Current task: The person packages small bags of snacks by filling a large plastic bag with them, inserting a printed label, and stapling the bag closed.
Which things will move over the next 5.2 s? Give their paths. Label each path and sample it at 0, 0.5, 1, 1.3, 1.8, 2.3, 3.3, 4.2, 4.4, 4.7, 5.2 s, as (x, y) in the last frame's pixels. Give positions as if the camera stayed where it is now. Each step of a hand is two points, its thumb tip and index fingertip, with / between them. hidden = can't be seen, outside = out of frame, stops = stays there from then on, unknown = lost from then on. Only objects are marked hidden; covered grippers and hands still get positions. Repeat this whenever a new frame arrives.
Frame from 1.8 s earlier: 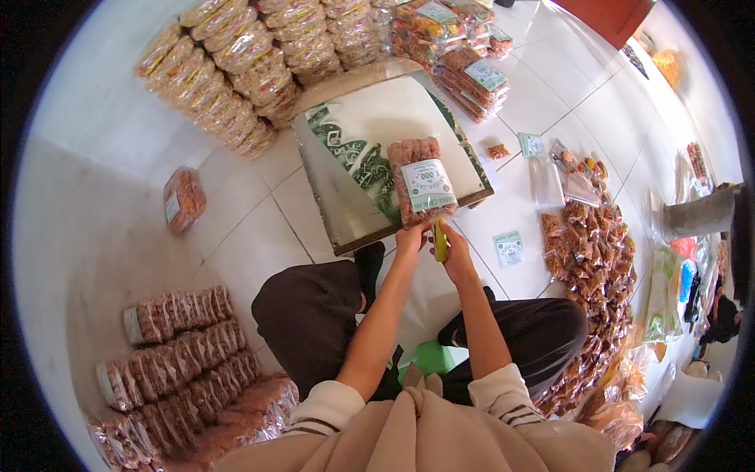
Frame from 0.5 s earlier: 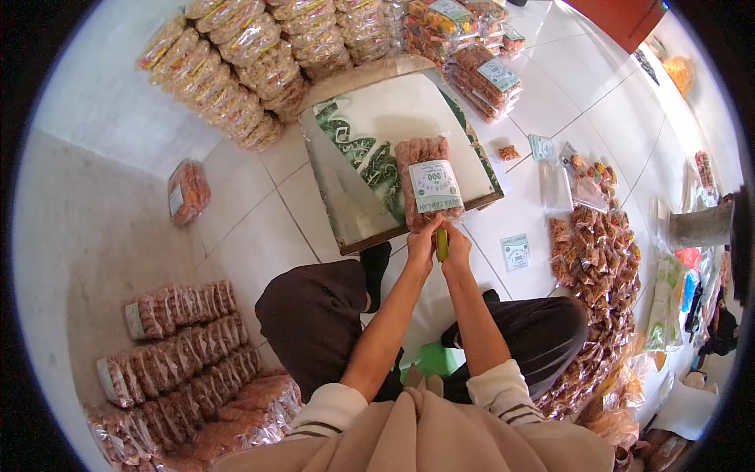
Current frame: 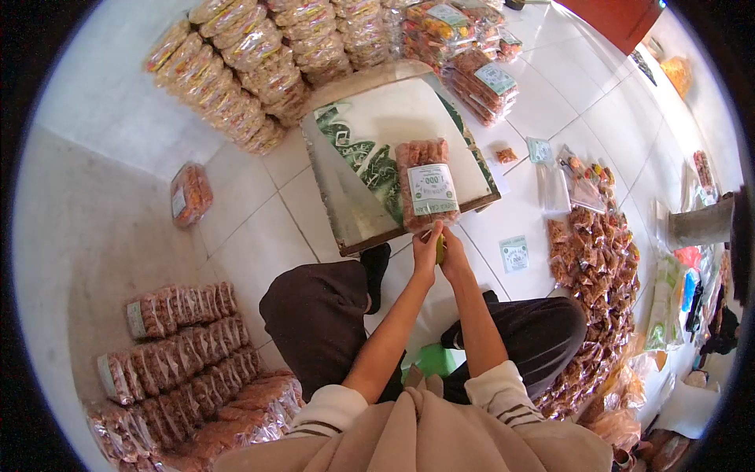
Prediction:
labeled bag of brown snacks: (427, 184) (426, 185) (426, 178) (455, 187) (623, 145) (564, 116) (490, 66) stops
yellow-green stapler: (440, 249) (440, 267) (428, 275) stops
left hand: (438, 221)/(434, 226) (435, 257)/(435, 260) (417, 185)/(391, 186) (451, 191)/(453, 196) (647, 167)/(631, 160) (580, 121)/(559, 114) (497, 64)/(461, 68) (572, 183)/(561, 151) (572, 211)/(570, 180) (571, 203)/(569, 173) (571, 197)/(577, 177)
right hand: (442, 225)/(432, 227) (452, 261)/(449, 260) (441, 185)/(455, 188) (466, 197)/(465, 198) (678, 228)/(660, 197) (600, 137)/(595, 136) (520, 72)/(520, 73) (596, 231)/(595, 231) (621, 252)/(622, 253) (626, 226)/(626, 226) (582, 203)/(600, 203)

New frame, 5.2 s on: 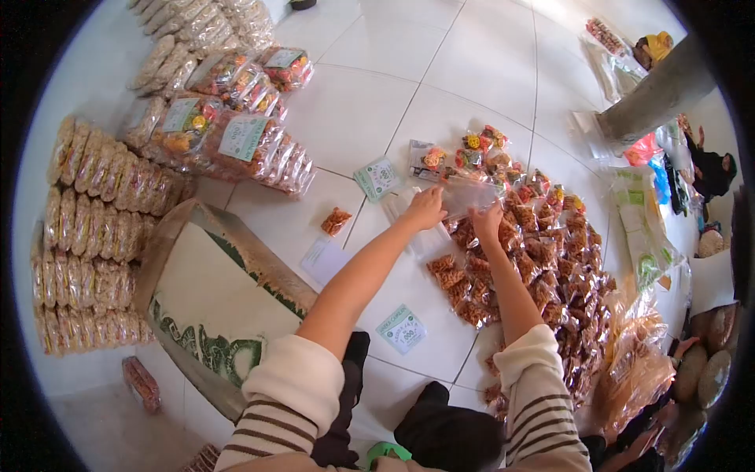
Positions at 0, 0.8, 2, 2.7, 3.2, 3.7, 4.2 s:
empty clear plastic bag: (465, 197) (464, 216) (179, 410) (200, 469) (203, 462) (201, 435) (72, 325)
left hand: (444, 214)/(441, 183) (431, 211)/(423, 216) (168, 422)/(181, 430) outside (178, 470)/(172, 468) (181, 436)/(168, 435) (152, 418)/(141, 419)
right hand: (466, 209)/(492, 191) (498, 215)/(496, 227) outside/(312, 423) outside outside (207, 446)/(189, 447) (178, 401)/(153, 397)

